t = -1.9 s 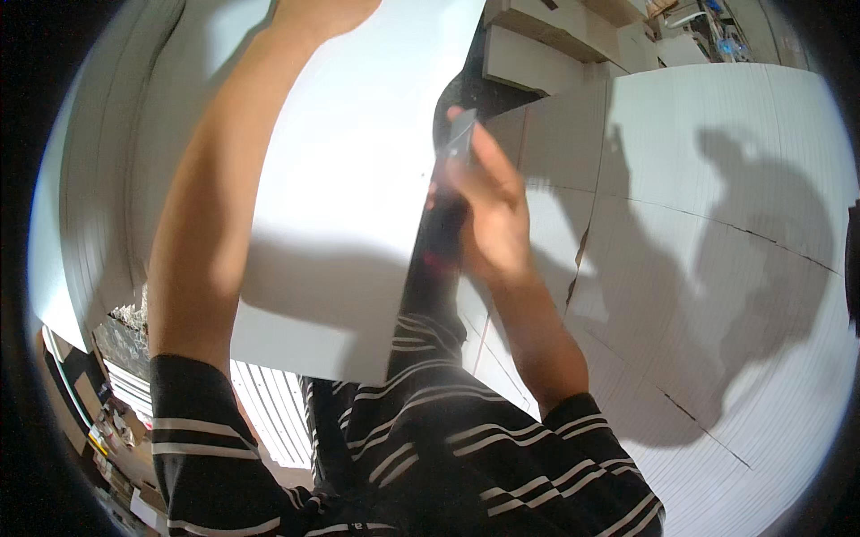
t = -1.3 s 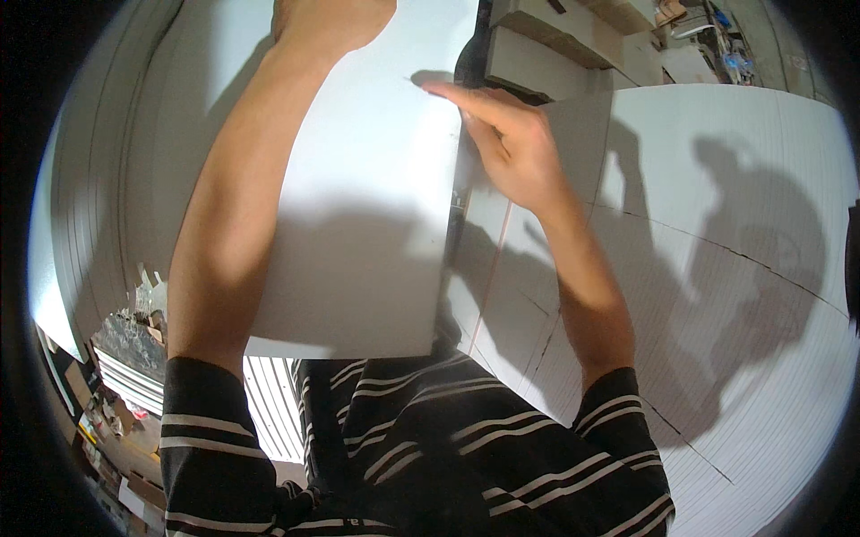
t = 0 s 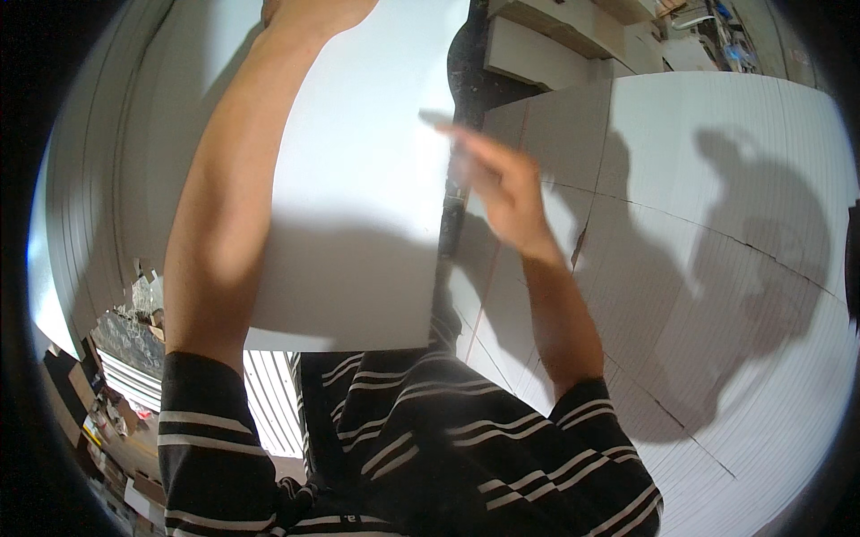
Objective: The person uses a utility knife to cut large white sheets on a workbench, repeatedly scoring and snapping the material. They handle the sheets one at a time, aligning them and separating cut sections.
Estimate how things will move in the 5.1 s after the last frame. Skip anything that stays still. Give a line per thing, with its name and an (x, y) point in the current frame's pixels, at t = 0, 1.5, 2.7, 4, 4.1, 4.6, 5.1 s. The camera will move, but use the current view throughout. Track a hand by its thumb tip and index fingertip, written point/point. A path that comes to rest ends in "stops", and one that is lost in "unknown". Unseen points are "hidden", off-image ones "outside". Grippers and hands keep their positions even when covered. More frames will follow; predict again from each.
red and black utility knife: (473, 158) (472, 254) (438, 273) (394, 383) (391, 382) (438, 323) (434, 338)
white notched panel: (322, 161) (250, 119) outside (330, 67) (338, 60) stops
left hand: outside (243, 385)/(271, 368) unknown
right hand: (456, 167)/(438, 131) (437, 240)/(431, 201) (389, 263)/(413, 252) (412, 346)/(387, 339) (420, 361)/(372, 350) (419, 341)/(444, 309) (425, 351)/(450, 327)

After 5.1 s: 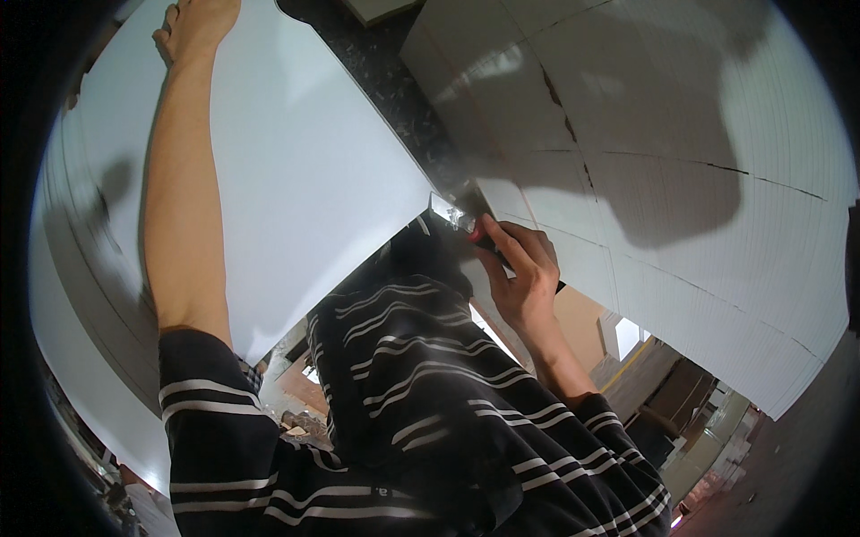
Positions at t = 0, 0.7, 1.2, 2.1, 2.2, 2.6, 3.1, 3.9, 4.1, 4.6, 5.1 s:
red and black utility knife: (484, 238) (487, 223) (475, 193) (428, 124) (422, 116) (399, 80) (376, 43) (343, 13) (336, 9) outside outside
right hand: (485, 254)/(488, 219) (491, 238)/(491, 207) (491, 209)/(484, 180) (441, 139)/(430, 110) (442, 130)/(427, 103) (413, 91)/(404, 64) (384, 56)/(376, 30) (355, 18)/(345, 2) (344, 16)/outside (336, 1)/outside outside

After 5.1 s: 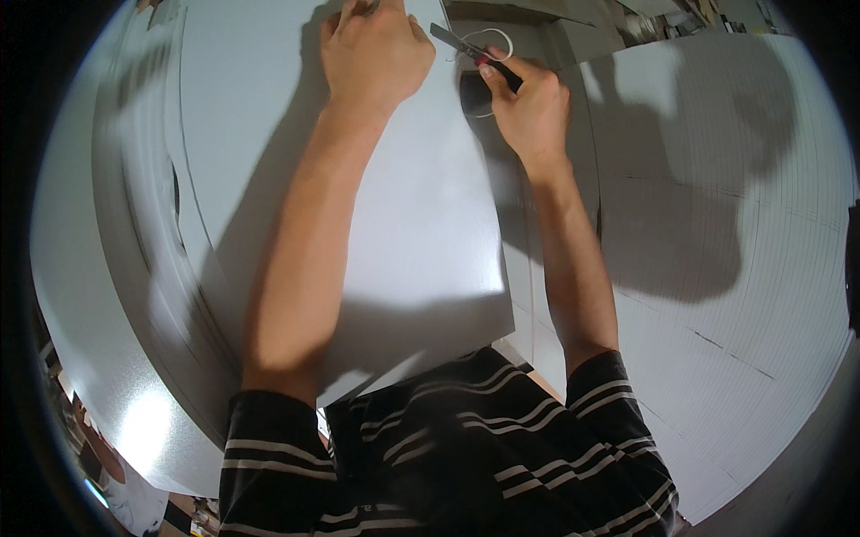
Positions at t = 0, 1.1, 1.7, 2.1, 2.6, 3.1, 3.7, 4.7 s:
red and black utility knife: (481, 59) outside (472, 30) (448, 32) outside outside (463, 129) (451, 110)
white notched panel: (343, 148) (343, 148) (331, 155) (314, 173) (318, 178) (321, 183) (318, 174) (321, 172)
left hand: (400, 20)/outside (445, 69)/(417, 19) (412, 59)/(410, 30) (367, 62)/(372, 44) (323, 57)/(322, 41) (324, 58)/(324, 37) (323, 57)/(327, 29) (322, 51)/(330, 22)
right hand: (487, 69)/(491, 50) outside (454, 29)/(456, 45) outside outside outside (444, 131)/(413, 123) (442, 113)/(415, 98)

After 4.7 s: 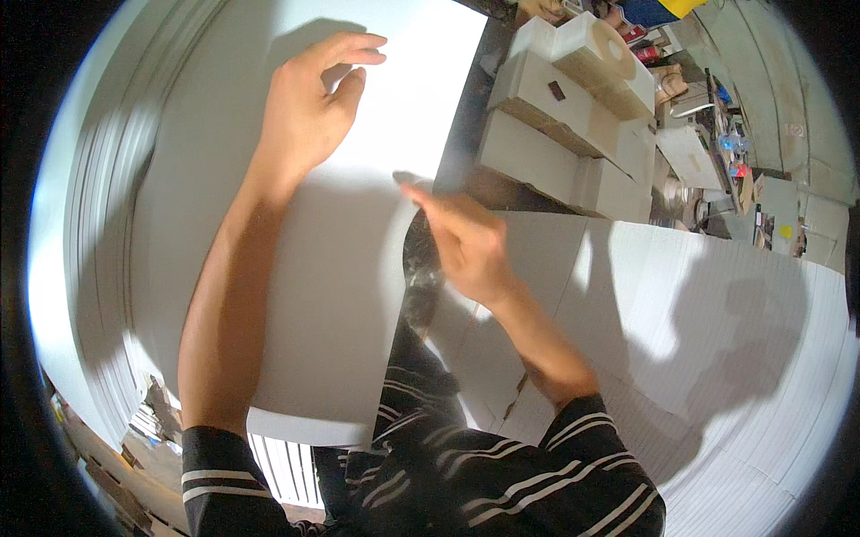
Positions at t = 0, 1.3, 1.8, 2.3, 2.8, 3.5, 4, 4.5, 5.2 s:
red and black utility knife: (446, 215) (425, 296) (414, 343) (428, 387) (403, 288) (421, 422) (386, 429) (407, 430) (434, 490)
white notched panel: (289, 201) (276, 212) (270, 233) (268, 225) (266, 241) (271, 225) (277, 224) (273, 224) (290, 248)
left hand: (351, 72)/(378, 43) (334, 77)/(367, 45) (319, 66)/(348, 44) (318, 98)/(333, 69) (314, 154)/(322, 110) (380, 360)/(393, 324) (294, 450)/(303, 450) (288, 456)/(300, 458) (353, 438)/(339, 406)
right hand: (435, 212)/(413, 181) (404, 303)/(370, 294) (378, 349)/(346, 336) (408, 394)/(394, 369) (385, 296)/(363, 274) (411, 421)/(407, 404) (373, 403)/(370, 394) (387, 412)/(384, 403) (417, 487)/(408, 495)

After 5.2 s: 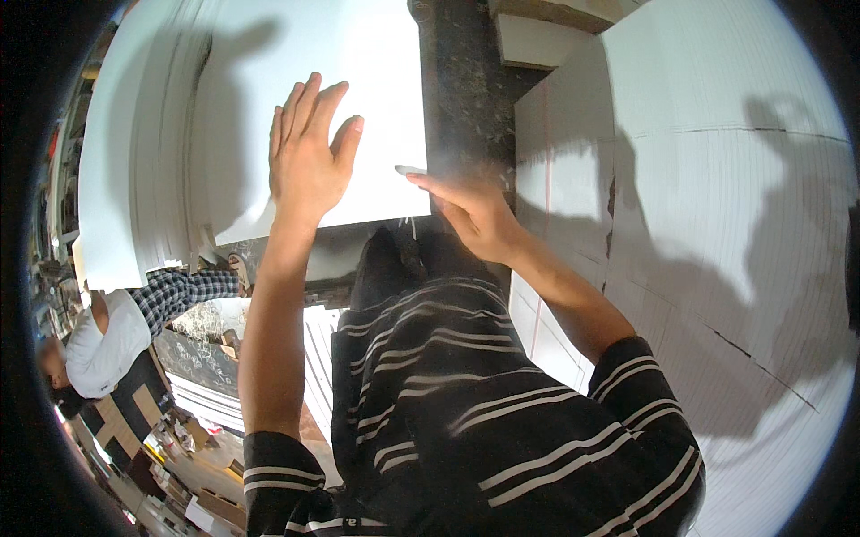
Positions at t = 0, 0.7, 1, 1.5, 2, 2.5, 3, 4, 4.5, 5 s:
red and black utility knife: (450, 185) (439, 174) (431, 154) (416, 148) (435, 170) (504, 181) hidden (264, 18) (251, 21) (264, 6)
white notched panel: (320, 74) (318, 71) (314, 67) (281, 51) (307, 59) (332, 50) outside (196, 90) (188, 89) (235, 63)
left hand: (356, 121)/(341, 86) (345, 105)/(334, 73) (334, 88)/(325, 59) (296, 86)/(290, 66) (247, 176)/(226, 160) (257, 163)/(256, 176) (244, 64)/(271, 62) (209, 247)/(216, 247) (127, 240)/(108, 218) (114, 245)/(103, 205)
right hand: (437, 197)/(413, 172) (430, 185)/(391, 165) (424, 167)/(384, 149) (386, 157)/(393, 160) (400, 189)/(414, 192) (482, 174)/(497, 197) outside (233, 39)/(253, 38) (219, 37)/(240, 16) (242, 24)/(273, 7)

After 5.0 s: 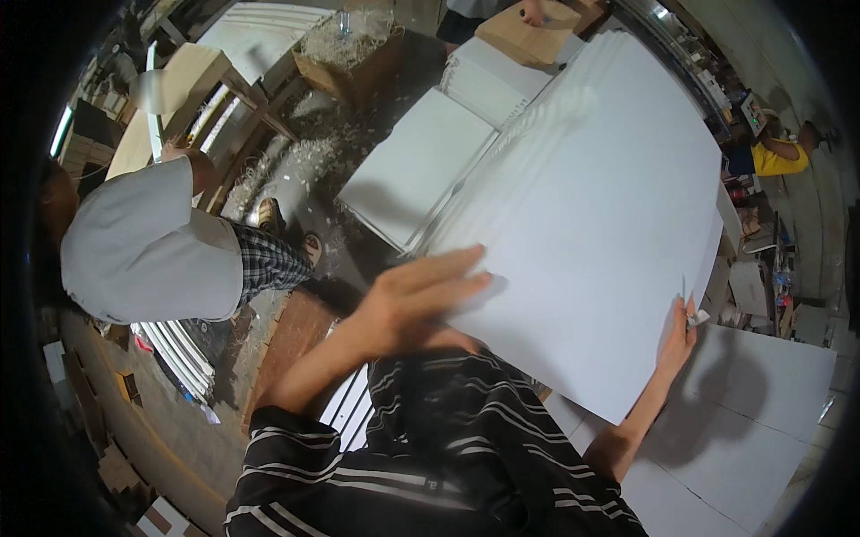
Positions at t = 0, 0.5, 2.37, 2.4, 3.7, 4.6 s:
red and black utility knife: (695, 318) hidden hidden hidden (638, 448) (657, 410)
white notched panel: (605, 228) (638, 305) stops
white notched panel: (417, 164) (417, 164) (434, 180) (431, 181) (633, 471) (633, 363)
left hand: (472, 354)/(484, 274) (392, 184)/(390, 178) (381, 180)/(366, 192) (377, 177)/(362, 189) (605, 478)/(583, 494) outside
right hand: (680, 300)/(683, 290) (715, 356)/(707, 353) (656, 400)/(657, 394) (654, 396)/(653, 389) (647, 453)/(645, 427) (663, 401)/(657, 390)

